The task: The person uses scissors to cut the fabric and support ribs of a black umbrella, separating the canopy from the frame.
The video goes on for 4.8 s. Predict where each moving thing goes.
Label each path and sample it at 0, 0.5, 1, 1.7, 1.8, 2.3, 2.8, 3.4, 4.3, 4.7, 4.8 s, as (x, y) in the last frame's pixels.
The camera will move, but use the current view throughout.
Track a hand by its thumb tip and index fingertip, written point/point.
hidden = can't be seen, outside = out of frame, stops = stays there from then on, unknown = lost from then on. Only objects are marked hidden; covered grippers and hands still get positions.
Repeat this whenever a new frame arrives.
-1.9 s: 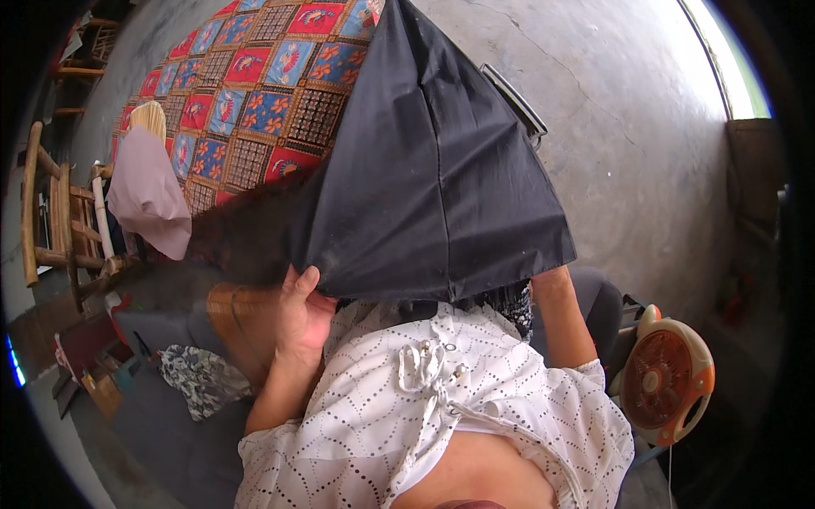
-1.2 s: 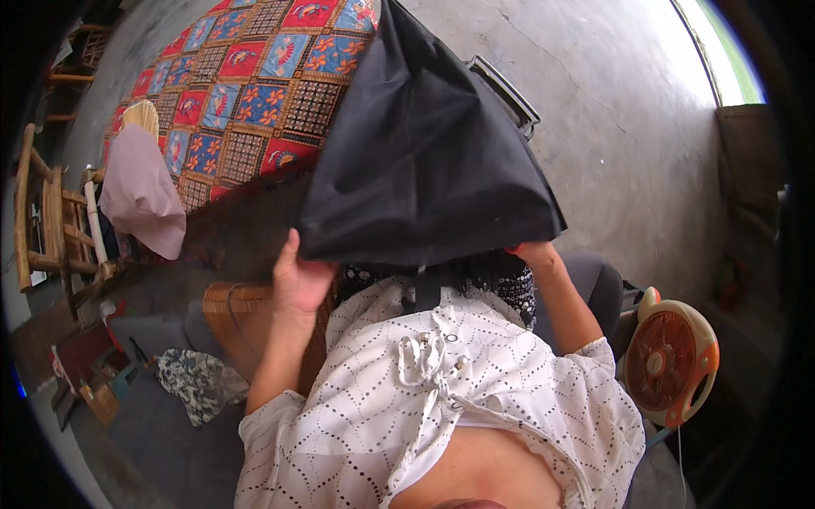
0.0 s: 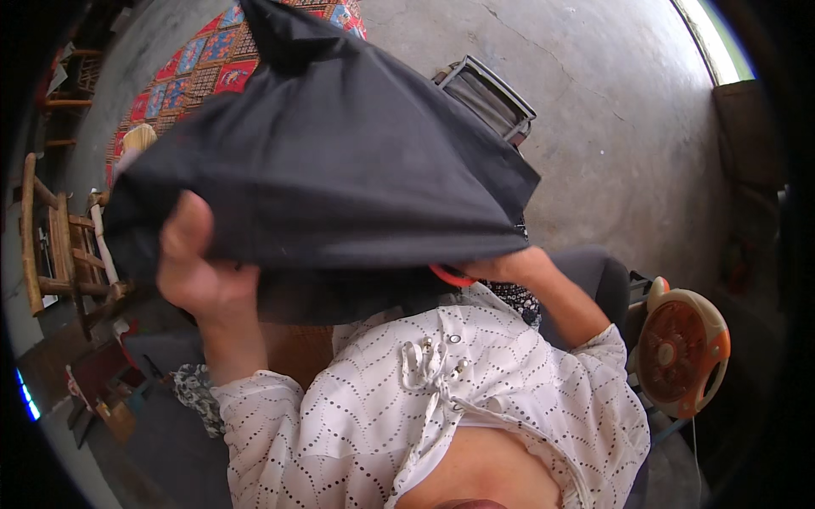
black umbrella: (337, 172) (327, 198) (361, 196) (356, 181) (356, 181) (395, 218) (421, 172) (379, 208) (391, 174) (381, 199) (378, 202)
red-handled scissors: (452, 271) (511, 173) (555, 172) (550, 218) (551, 219) (522, 238) (512, 236) (535, 251) (548, 258) (571, 152) (576, 146)
left hand: (172, 204)/(193, 147) (159, 139)/(176, 116) (205, 175)/(239, 149) (480, 256)/(511, 204) (476, 233)/(501, 177) (432, 171)/(450, 170) (428, 229)/(421, 225) (436, 188)/(453, 180) (499, 136)/(501, 131) (482, 149)/(504, 138) (483, 147)/(508, 137)
right hand: (449, 258)/(435, 238) (507, 201)/(507, 215) (576, 227)/(555, 224) (543, 251)/(541, 243) (544, 252)/(542, 245) (500, 274)/(508, 261) (476, 274)/(491, 256) (499, 293)/(506, 270) (518, 289)/(524, 266) (503, 168)/(529, 149) (507, 165)/(533, 142)

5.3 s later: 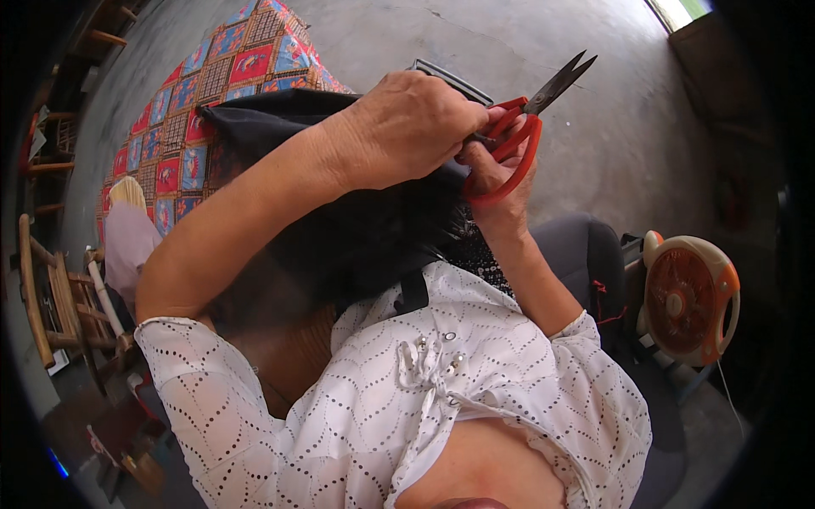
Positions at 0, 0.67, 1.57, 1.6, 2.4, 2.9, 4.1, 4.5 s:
black umbrella: (344, 216) (354, 201) (343, 165) (336, 170) (310, 216) (271, 213) (301, 199) (284, 213)
red-handled scissors: (525, 112) (519, 103) (510, 136) (515, 144) (477, 195) (467, 150) (319, 177) (302, 187)
left hand: (456, 132)/(465, 120) (464, 111)/(462, 112) (231, 33)/(235, 35) (193, 59)/(201, 56) (230, 282)/(210, 259) (154, 115)/(168, 91) (178, 83)/(194, 54) (145, 124)/(156, 78)
right hand: (465, 140)/(487, 113) (448, 124)/(474, 109) (448, 166)/(472, 150) (454, 171)/(477, 155) (451, 225)/(460, 208) (441, 201)/(458, 172) (310, 167)/(334, 159) (299, 178)/(313, 159)

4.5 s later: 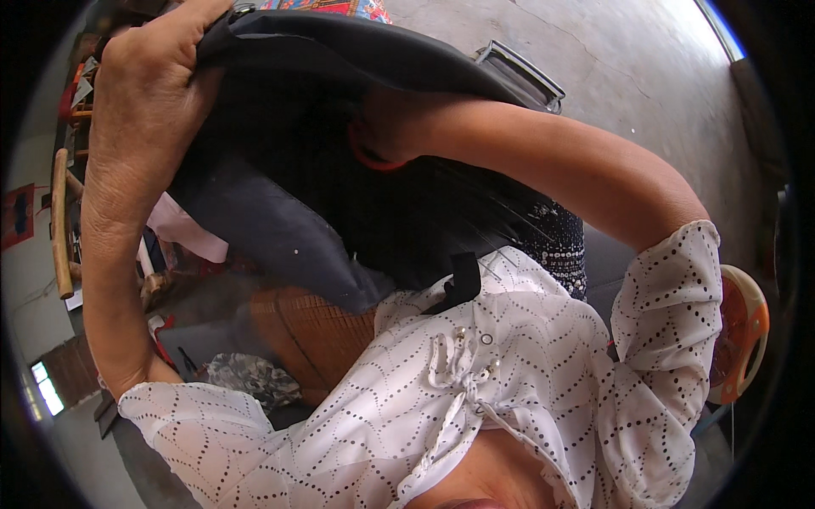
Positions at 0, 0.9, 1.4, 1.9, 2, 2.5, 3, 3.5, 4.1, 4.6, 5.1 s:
black umbrella: (350, 165) (350, 170) (351, 167) (352, 167) (350, 166) (369, 172) (383, 188) (357, 203) (344, 173) (354, 113) (357, 67)
red-handled scissors: (365, 144) (352, 130) (356, 129) hidden hidden hidden (495, 274) (589, 183) outside hidden hidden
left hand: (209, 55)/(227, 9) (232, 46)/outside (235, 40)/outside (227, 42)/outside (214, 51)/(224, 11) (255, 87)/(283, 34) (362, 308)/(375, 296) (355, 347)/(362, 334) (196, 171)/(187, 132) (93, 155)/(92, 129) (165, 125)/(149, 87)
right hand: (365, 134)/(380, 117) (357, 123)/(365, 105) (345, 118)/(350, 101) (329, 123)/(329, 105) (328, 124)/(327, 107) (328, 131)/(321, 113) (467, 246)/(445, 219) (585, 245)/(595, 214) (508, 50)/(502, 22) unknown

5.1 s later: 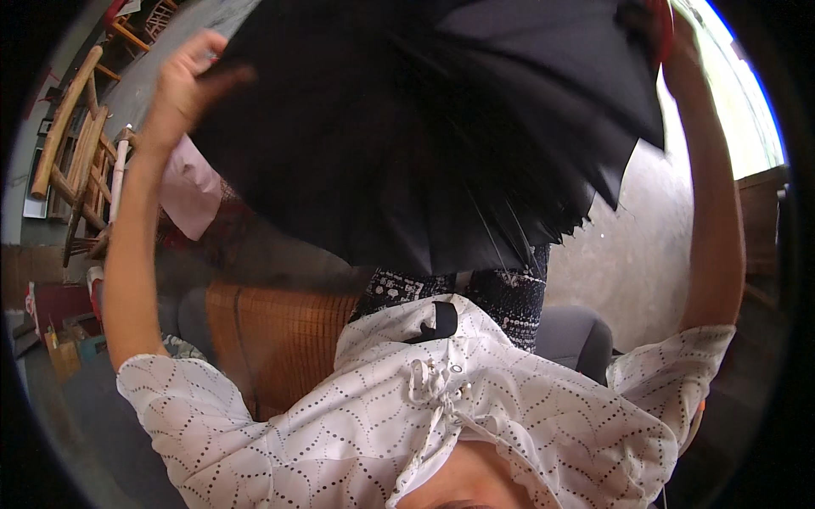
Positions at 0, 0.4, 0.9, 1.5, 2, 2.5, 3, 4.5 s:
black umbrella: (433, 121) (433, 184) (432, 191) (424, 188) (425, 193) (419, 194) (410, 202) (399, 206)
red-handled scissors: (662, 25) (527, 223) (495, 262) (462, 270) (460, 282) (460, 274) (458, 277) (452, 283)
left hand: (245, 79)/(251, 34) (288, 248)/(299, 227) (365, 153)/(361, 163) (337, 148)/(344, 146) (353, 185)/(352, 171) (346, 166)/(351, 165) (325, 203)/(327, 193) (300, 220)/(306, 216)
right hand: (632, 11)/(634, 11) (515, 260)/(517, 241) (482, 291)/(484, 271) (480, 302)/(479, 267) (480, 310)/(476, 274) (477, 306)/(477, 271) (480, 309)/(475, 271) (470, 300)/(469, 277)

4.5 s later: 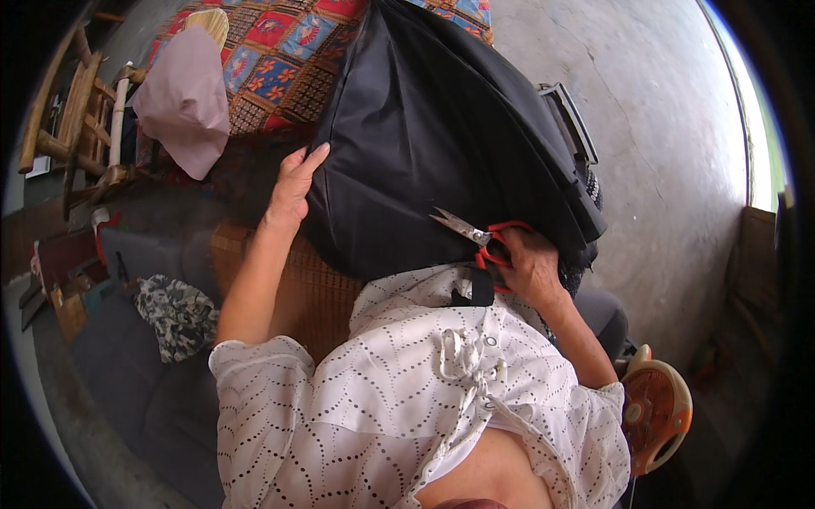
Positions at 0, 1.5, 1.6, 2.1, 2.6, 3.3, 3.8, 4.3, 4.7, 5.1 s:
black umbrella: (439, 146) (435, 160) (435, 163) (438, 158) (452, 157) (469, 157) (493, 159) (487, 158) (492, 156) (487, 150)
red-handled scissors: (484, 238) (505, 218) (509, 215) (549, 200) (559, 220) (560, 262) (607, 250) (638, 237) (641, 234) (654, 221)
left hand: (326, 150)/(333, 146) (336, 246)/(343, 217) (336, 265)/(344, 232) (279, 253)/(279, 245) (279, 211)/(268, 200) (458, 239)/(475, 235) (559, 180)/(577, 182) (572, 185)/(594, 185) (597, 176)/(616, 180) (604, 171)/(621, 170)
right hand: (499, 259)/(503, 235) (502, 244)/(515, 224) (501, 242)/(517, 226) (525, 223)/(529, 221) (535, 244)/(537, 240) (534, 282)/(543, 272) (559, 246)/(588, 244) (587, 217)/(612, 217) (594, 205)/(620, 209) (605, 186)/(631, 188)

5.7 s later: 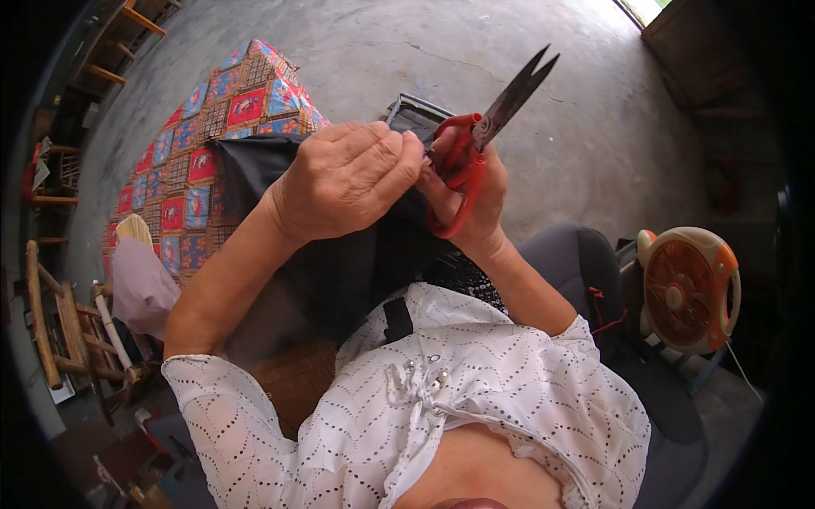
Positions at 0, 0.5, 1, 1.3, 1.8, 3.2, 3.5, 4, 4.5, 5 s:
black umbrella: (325, 235) (333, 192) (331, 224) (337, 223) (331, 214) (326, 211) (328, 215) (317, 211) (320, 200) (334, 211)
red-handled scissors: (478, 137) (507, 168) (503, 234) (513, 232) (487, 217) (484, 177) (466, 184) (439, 184) (487, 179) (481, 223)
left hand: (399, 161)/(414, 143) (221, 88)/(219, 82) (233, 293)/(234, 273) (403, 285)/(416, 260) (410, 214)/(419, 202) (412, 186)/(428, 173) (411, 198)/(425, 185) (390, 198)/(408, 188) (166, 134)/(168, 125) (319, 277)/(304, 259)
right hand: (410, 165)/(439, 141) (456, 189)/(475, 179) (468, 260)/(479, 242) (479, 255)/(489, 245) (435, 248)/(457, 222) (430, 191)/(454, 173) (415, 195)/(441, 175) (393, 193)/(418, 178) (436, 192)/(453, 184) (450, 242)/(456, 232)

